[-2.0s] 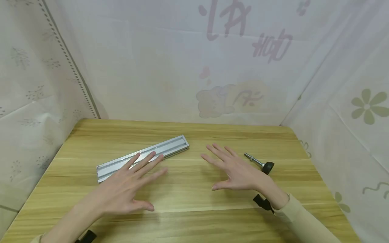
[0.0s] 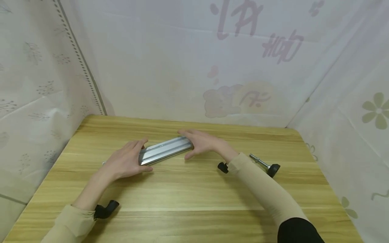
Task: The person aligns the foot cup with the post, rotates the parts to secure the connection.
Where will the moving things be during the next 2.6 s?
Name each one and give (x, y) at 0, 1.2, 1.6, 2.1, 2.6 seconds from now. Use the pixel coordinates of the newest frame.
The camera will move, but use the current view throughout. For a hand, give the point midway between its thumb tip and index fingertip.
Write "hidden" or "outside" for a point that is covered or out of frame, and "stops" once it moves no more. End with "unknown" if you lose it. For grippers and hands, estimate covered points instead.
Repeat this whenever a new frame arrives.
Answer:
silver aluminum post: (151, 155) (154, 151) (161, 144) (173, 138) (189, 131)
left hand: (144, 155) (143, 155) (148, 149) (158, 144) (174, 142)
right hand: (176, 145) (180, 138) (185, 130) (197, 119) (212, 99)

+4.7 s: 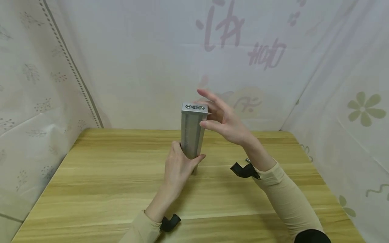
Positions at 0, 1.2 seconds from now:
right hand: (195, 107) (197, 117)

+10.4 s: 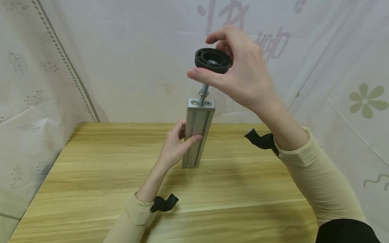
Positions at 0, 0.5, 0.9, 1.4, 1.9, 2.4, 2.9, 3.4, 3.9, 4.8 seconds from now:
right hand: (195, 58) (203, 55) (202, 56) (201, 60) (198, 59) (197, 49) (199, 47) (201, 53) (199, 57) (204, 44)

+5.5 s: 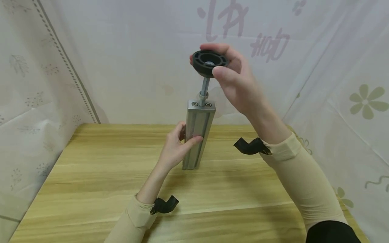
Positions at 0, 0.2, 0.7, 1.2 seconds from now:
right hand: (203, 59) (203, 60) (201, 60) (203, 47)

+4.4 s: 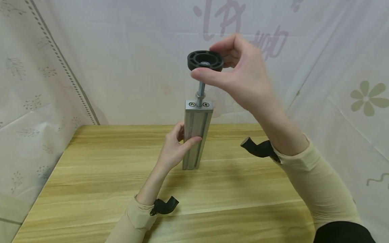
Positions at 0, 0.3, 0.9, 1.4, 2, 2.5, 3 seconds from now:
right hand: (199, 63) (198, 58) (195, 60) (196, 65) (194, 62) (199, 48) (199, 58)

